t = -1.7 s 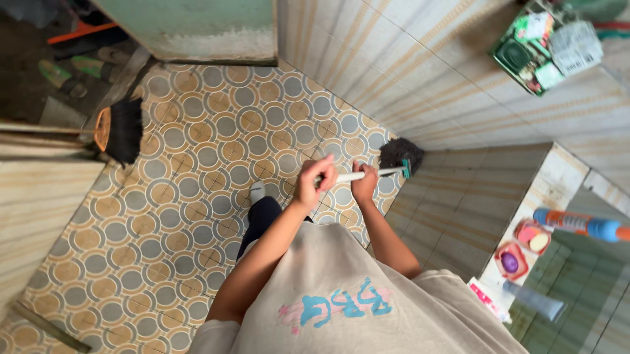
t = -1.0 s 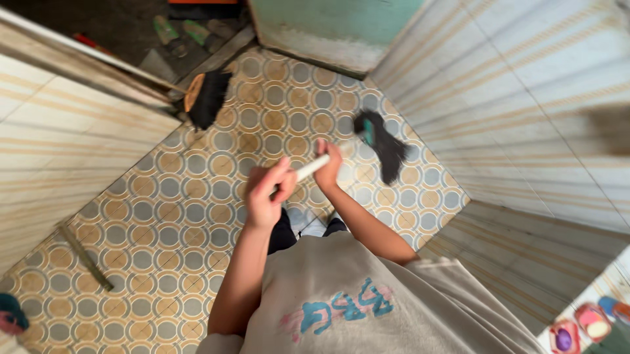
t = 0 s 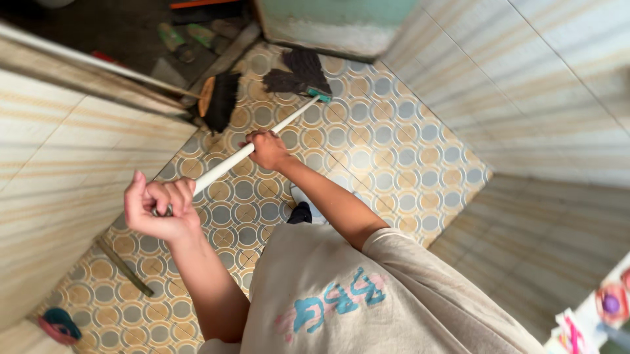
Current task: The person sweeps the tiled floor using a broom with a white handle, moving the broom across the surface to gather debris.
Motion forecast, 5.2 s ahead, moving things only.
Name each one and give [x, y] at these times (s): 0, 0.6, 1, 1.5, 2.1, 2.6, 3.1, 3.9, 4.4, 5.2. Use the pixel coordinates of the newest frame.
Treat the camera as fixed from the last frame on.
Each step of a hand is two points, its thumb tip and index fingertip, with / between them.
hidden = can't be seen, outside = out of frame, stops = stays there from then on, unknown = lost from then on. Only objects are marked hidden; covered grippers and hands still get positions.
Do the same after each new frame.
mop with white handle and dark strings: [274, 131] [398, 144] [394, 153] [459, 192] [408, 166] [244, 128] [257, 146] [449, 206] [405, 182] [184, 149]
left hand: [132, 179]/[155, 212] [409, 160]/[398, 178] [290, 190]/[312, 192] [418, 159]/[420, 172] [359, 151]/[356, 181] [108, 206]/[152, 216] [83, 203]/[118, 213] [407, 184]/[401, 206] [345, 172]/[345, 197] [21, 246]/[78, 256]
right hand: [245, 149]/[247, 148] [364, 130]/[368, 139] [343, 158]/[334, 151] [424, 181]/[421, 176] [386, 156]/[385, 164] [222, 156]/[230, 152] [233, 167]/[233, 162] [421, 205]/[426, 200] [381, 184]/[385, 173] [175, 173]/[176, 170]

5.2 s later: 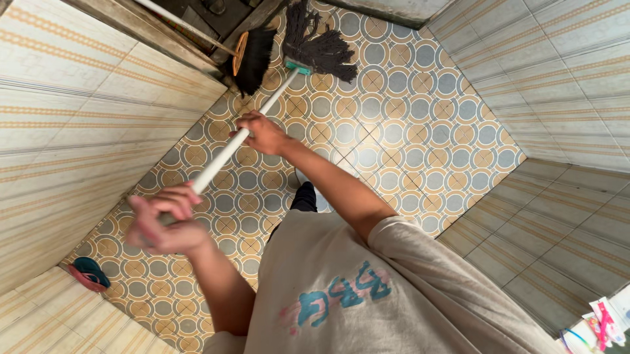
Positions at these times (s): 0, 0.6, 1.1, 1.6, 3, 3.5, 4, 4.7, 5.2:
mop with white handle and dark strings: [259, 115] [414, 163] [473, 210] [405, 147] [481, 229] [455, 230] [321, 175] [234, 189] [394, 257]
left hand: [130, 207]/[176, 220] [329, 132]/[336, 152] [454, 181]/[435, 200] [345, 154]/[345, 187] [473, 199]/[451, 216] [437, 209]/[418, 229] [230, 245]/[242, 268] [78, 282]/[108, 299] [339, 255]/[334, 269]
right hand: [235, 139]/[236, 136] [374, 164]/[379, 156] [438, 196]/[443, 200] [368, 146]/[367, 142] [442, 211]/[447, 215] [427, 207]/[427, 214] [303, 170]/[304, 165] [208, 192]/[220, 189] [368, 228]/[370, 234]

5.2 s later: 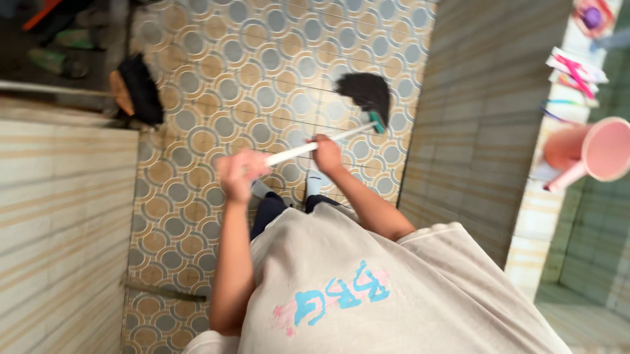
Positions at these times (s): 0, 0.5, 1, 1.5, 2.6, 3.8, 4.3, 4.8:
mop with white handle and dark strings: [329, 141] [371, 149] [249, 155] [116, 228] [359, 198] [104, 289] [281, 226] [344, 225]
left hand: [245, 157]/[255, 174] [314, 153]/[312, 176] [159, 236]/[181, 254] outside [300, 221]/[300, 243] outside [192, 273]/[210, 277] [286, 252]/[283, 272]
right hand: [307, 142]/[314, 146] [351, 144]/[357, 150] [249, 155]/[248, 154] [126, 242]/[133, 236] [344, 183]/[348, 186] [117, 288]/[121, 277] [272, 209]/[277, 210] [334, 207]/[339, 211]

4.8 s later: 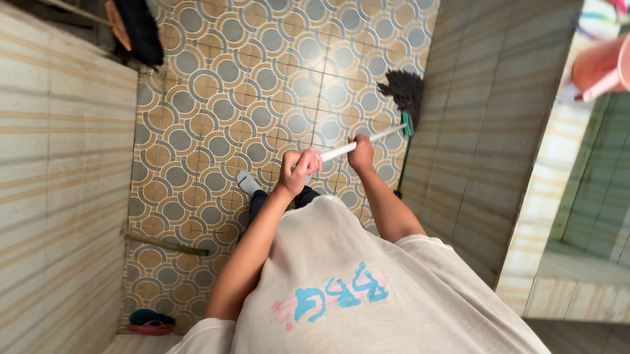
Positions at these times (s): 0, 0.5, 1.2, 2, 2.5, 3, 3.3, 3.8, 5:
mop with white handle and dark strings: [364, 142] [250, 131] [117, 205] [379, 136] [385, 116] [344, 84] [324, 106] [291, 227] outside
left hand: [309, 149]/[305, 173] [168, 193]/[191, 203] outside [326, 140]/[320, 162] [333, 100]/[320, 125] outside/[264, 19] outside/[251, 14] [297, 170]/[275, 172] outside
right hand: [349, 137]/[354, 142] [249, 131]/[256, 134] [127, 230]/[132, 220] [358, 134]/[365, 140] [361, 114]/[365, 123] [327, 83]/[325, 94] [308, 100]/[310, 107] [284, 213]/[289, 215] outside/[215, 3]

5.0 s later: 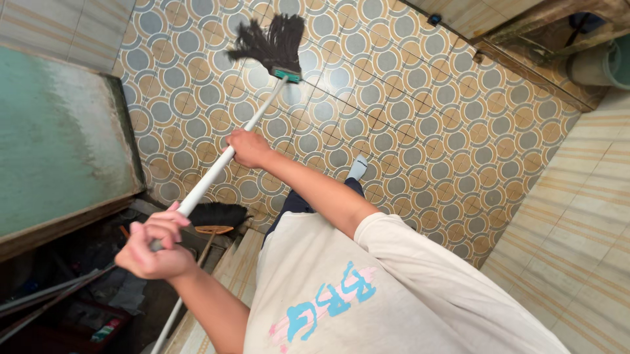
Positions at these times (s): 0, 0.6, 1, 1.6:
mop with white handle and dark strings: [244, 133] [425, 142] [483, 157] [406, 117]
left hand: [133, 227]/[167, 245] [376, 129]/[364, 152] [448, 151]/[434, 167] [357, 132]/[355, 159]
right hand: [225, 151]/[233, 149] [394, 146]/[397, 141] [451, 156]/[456, 157] [378, 114]/[375, 116]

